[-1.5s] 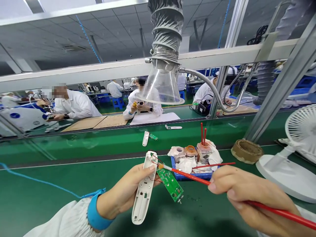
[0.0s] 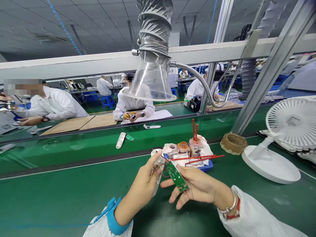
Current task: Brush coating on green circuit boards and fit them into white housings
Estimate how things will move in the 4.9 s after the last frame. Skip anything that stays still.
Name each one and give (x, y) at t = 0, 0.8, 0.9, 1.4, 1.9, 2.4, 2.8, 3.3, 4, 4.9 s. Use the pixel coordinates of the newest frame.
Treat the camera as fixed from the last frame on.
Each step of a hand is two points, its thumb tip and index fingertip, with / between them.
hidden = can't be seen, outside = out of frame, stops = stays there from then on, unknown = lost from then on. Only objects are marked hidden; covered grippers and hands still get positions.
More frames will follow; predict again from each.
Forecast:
white plastic housing: (158, 172) (158, 177) (160, 172) (163, 152) (165, 164) (166, 164) (163, 155) (164, 169) (166, 168) (165, 171)
green circuit board: (176, 176) (173, 170) (168, 165) (168, 158) (170, 158) (168, 157) (167, 157) (170, 161) (171, 168) (169, 173)
left hand: (161, 167)/(163, 151) (160, 166)/(163, 151) (160, 163)/(165, 152) (168, 159)/(172, 147) (164, 157)/(172, 154) (167, 154)/(171, 154) (167, 156)/(171, 156) (165, 164)/(173, 167) (167, 167)/(173, 175) (163, 168)/(160, 144)
right hand: (175, 165)/(166, 175) (167, 165)/(166, 170) (163, 166)/(164, 168) (163, 162)/(165, 160) (170, 152)/(172, 163) (165, 152)/(170, 160) (162, 160)/(169, 160) (163, 164)/(173, 163) (164, 174)/(173, 169) (169, 180)/(168, 159)

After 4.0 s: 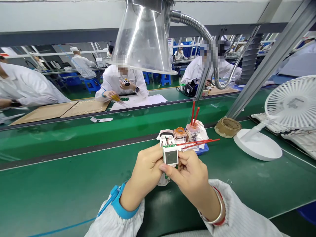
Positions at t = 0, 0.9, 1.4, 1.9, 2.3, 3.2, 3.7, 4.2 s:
white plastic housing: (165, 158) (165, 162) (168, 166) (168, 165) (168, 164) (161, 152) (149, 121) (157, 109)
green circuit board: (171, 158) (170, 166) (172, 164) (171, 162) (168, 161) (161, 150) (147, 117) (156, 104)
left hand: (166, 157)/(173, 165) (163, 159)/(157, 131) (160, 158)/(158, 134) (171, 162)/(157, 132) (171, 155)/(159, 131) (159, 138)/(154, 126) (146, 106)/(149, 107) (154, 96)/(157, 96)
right hand: (164, 165)/(173, 159) (170, 172)/(170, 150) (171, 172)/(171, 150) (173, 168)/(170, 149) (173, 165)/(170, 147) (157, 159)/(153, 150) (146, 120)/(145, 124) (152, 111)/(155, 112)

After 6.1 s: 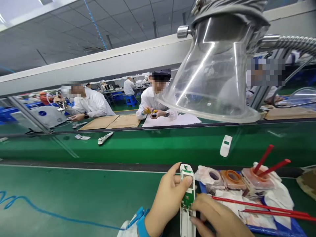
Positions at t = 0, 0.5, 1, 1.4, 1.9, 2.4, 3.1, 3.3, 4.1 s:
white plastic housing: (187, 201) (183, 190) (184, 192) (181, 186) (187, 171) (190, 164) (195, 165) (199, 179) (197, 182)
green circuit board: (188, 193) (182, 182) (184, 180) (180, 177) (186, 165) (188, 158) (193, 158) (197, 171) (196, 172)
left hand: (190, 174)/(181, 163) (183, 165)/(174, 154) (188, 169)/(179, 157) (181, 161)/(174, 150) (187, 152)/(181, 143) (189, 146)/(189, 141) (195, 146)/(195, 147) (199, 158)/(194, 151) (197, 159)/(192, 151)
right hand: (197, 213)/(193, 216) (187, 196)/(185, 201) (190, 201)/(185, 201) (194, 179)/(193, 169) (183, 163)/(180, 156) (184, 155)/(184, 151) (187, 154)/(187, 153) (190, 169)/(190, 160) (188, 168)/(189, 160)

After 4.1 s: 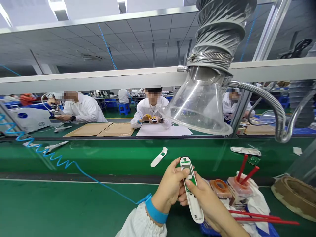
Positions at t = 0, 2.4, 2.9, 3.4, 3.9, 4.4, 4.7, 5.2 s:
red-handled brush: (249, 215) (249, 215) (249, 215) (232, 209) (240, 203) (274, 233) hidden (226, 164)
white plastic housing: (191, 190) (165, 146) hidden hidden hidden hidden hidden hidden
white plastic housing: (245, 151) (245, 151) (245, 151) (245, 151) (229, 164) (203, 185) hidden hidden
green circuit board: (254, 160) (254, 160) (254, 160) (254, 160) (238, 167) (217, 178) hidden hidden
left hand: (190, 167)/(186, 160) (166, 139)/(163, 137) (173, 164)/(170, 155) (205, 140)/(205, 139) unknown
right hand: (183, 175)/(183, 169) (288, 236)/(259, 215) (256, 217)/(242, 209) (224, 206)/(225, 212) (234, 203)/(230, 206) (244, 229)/outside unknown

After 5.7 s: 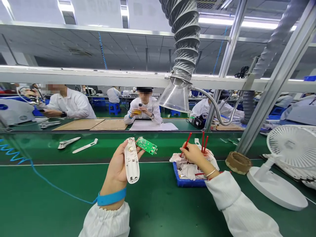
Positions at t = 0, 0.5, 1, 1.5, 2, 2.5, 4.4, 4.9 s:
red-handled brush: (186, 145) (203, 159) (211, 174) (213, 172) (219, 172) (221, 166) hidden hidden
white plastic housing: (131, 160) (132, 160) (143, 161) (151, 168) (155, 171) (157, 172) (177, 140) (177, 140)
green circuit board: (147, 145) (146, 145) (158, 150) (167, 160) (173, 166) (174, 166) (183, 138) (183, 138)
white plastic housing: hidden (227, 139) (227, 139) (227, 139) (227, 139) (227, 139) (227, 139) (224, 113)
green circuit board: hidden (219, 140) (219, 140) (219, 140) (219, 140) (219, 140) (219, 140) (225, 117)
left hand: (129, 142)/(133, 140) (130, 142)/(134, 141) (141, 143)/(145, 142) (153, 147)/(157, 148) (160, 150)/(162, 151) (161, 150)/(165, 152) (197, 132)/(197, 131) (197, 126)/(197, 125)
right hand: (179, 147)/(180, 144) (192, 156)/(189, 157) (198, 167)/(194, 164) (199, 166)/(196, 165) (199, 165)/(197, 165) (207, 162)/(205, 165) unknown

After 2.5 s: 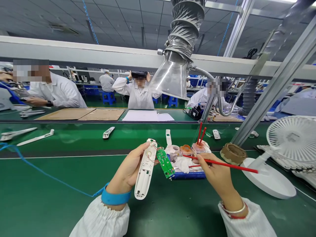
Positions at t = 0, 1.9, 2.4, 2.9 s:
red-handled brush: (220, 163) hidden hidden (265, 160)
white plastic housing: (146, 169) (172, 132) stops
green circuit board: (165, 163) (178, 130) stops
white plastic housing: (216, 134) (216, 134) (218, 106) (167, 157)
green circuit board: (208, 134) (208, 134) (218, 112) (182, 150)
left hand: (151, 144)/(156, 147) (193, 124)/(193, 123) (194, 117)/(194, 117) (163, 144)/(162, 143)

